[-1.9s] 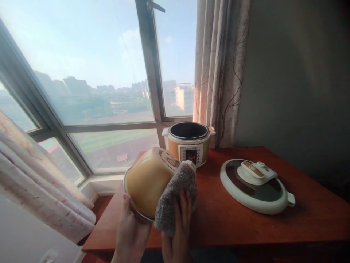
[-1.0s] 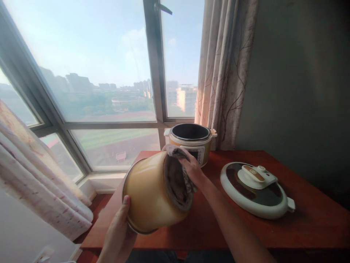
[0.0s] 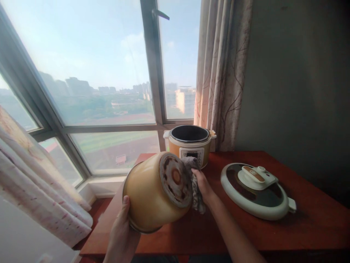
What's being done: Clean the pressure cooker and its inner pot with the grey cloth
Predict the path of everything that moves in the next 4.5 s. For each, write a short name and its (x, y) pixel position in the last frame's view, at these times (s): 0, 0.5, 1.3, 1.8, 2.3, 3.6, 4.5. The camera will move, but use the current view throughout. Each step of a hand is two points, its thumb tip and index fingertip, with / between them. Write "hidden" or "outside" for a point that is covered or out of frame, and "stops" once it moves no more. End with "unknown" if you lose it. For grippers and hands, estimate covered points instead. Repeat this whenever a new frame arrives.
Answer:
golden inner pot: (156, 191) (154, 196) (159, 190) (170, 197) hidden (158, 192) (164, 193)
grey cloth: (195, 183) (170, 171) (197, 188) (189, 165) (181, 178) (185, 204) (198, 202)
left hand: (134, 199)/(132, 186) (137, 196)/(137, 184) (136, 197)/(138, 185) (149, 199)/(158, 199) unknown
right hand: (191, 168)/(185, 168) (171, 184)/(160, 164) (193, 182)/(191, 174) (188, 163)/(181, 158) (182, 204)/(170, 179) (180, 214)/(178, 191) (197, 194)/(194, 183)

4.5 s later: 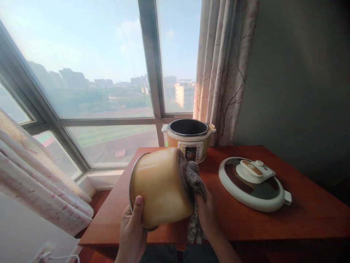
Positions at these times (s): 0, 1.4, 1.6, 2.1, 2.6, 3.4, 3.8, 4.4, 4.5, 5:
golden inner pot: (161, 187) (162, 184) (164, 182) (164, 179) (184, 187) (182, 188) (187, 116) (189, 115) (189, 117) (190, 123)
grey cloth: (195, 196) hidden (205, 203) (198, 208) (191, 203) stops
left hand: (144, 196)/(148, 191) (155, 205)/(151, 221) (155, 203)/(152, 217) (166, 203)/(159, 214) (200, 227)/(188, 225) (154, 180)/(150, 177) (156, 118)/(154, 113) (168, 113)/(167, 108) (168, 115)/(169, 110) (170, 120)/(172, 119)

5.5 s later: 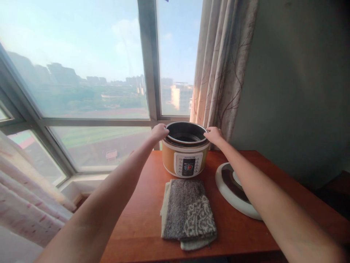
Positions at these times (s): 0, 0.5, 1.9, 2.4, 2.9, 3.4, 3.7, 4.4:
pressure cooker lid: (240, 189) (240, 189) (240, 189) (250, 188) (248, 189) (257, 174) (246, 143) (183, 129)
right hand: (206, 134)/(205, 133) (207, 136)/(205, 134) (211, 136)/(209, 133) (243, 164)/(247, 162) (238, 172)/(243, 167) (255, 156)/(257, 154) (246, 123)/(251, 120) (181, 111)/(188, 109)

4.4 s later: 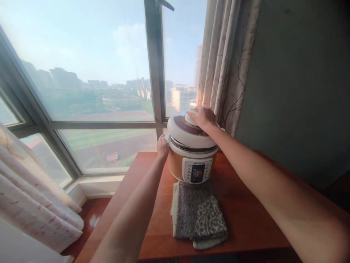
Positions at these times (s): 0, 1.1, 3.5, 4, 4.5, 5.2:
pressure cooker lid: (193, 130) (191, 136) (192, 138) (193, 136) (193, 136) (224, 139)
pressure cooker body: (192, 162) (192, 162) (192, 162) (192, 162) (193, 161) (224, 163)
right hand: (189, 113)/(194, 111) (186, 122)/(191, 121) (186, 126)/(189, 122) (220, 125)/(220, 125) (222, 136)/(221, 142) (257, 140)/(256, 144)

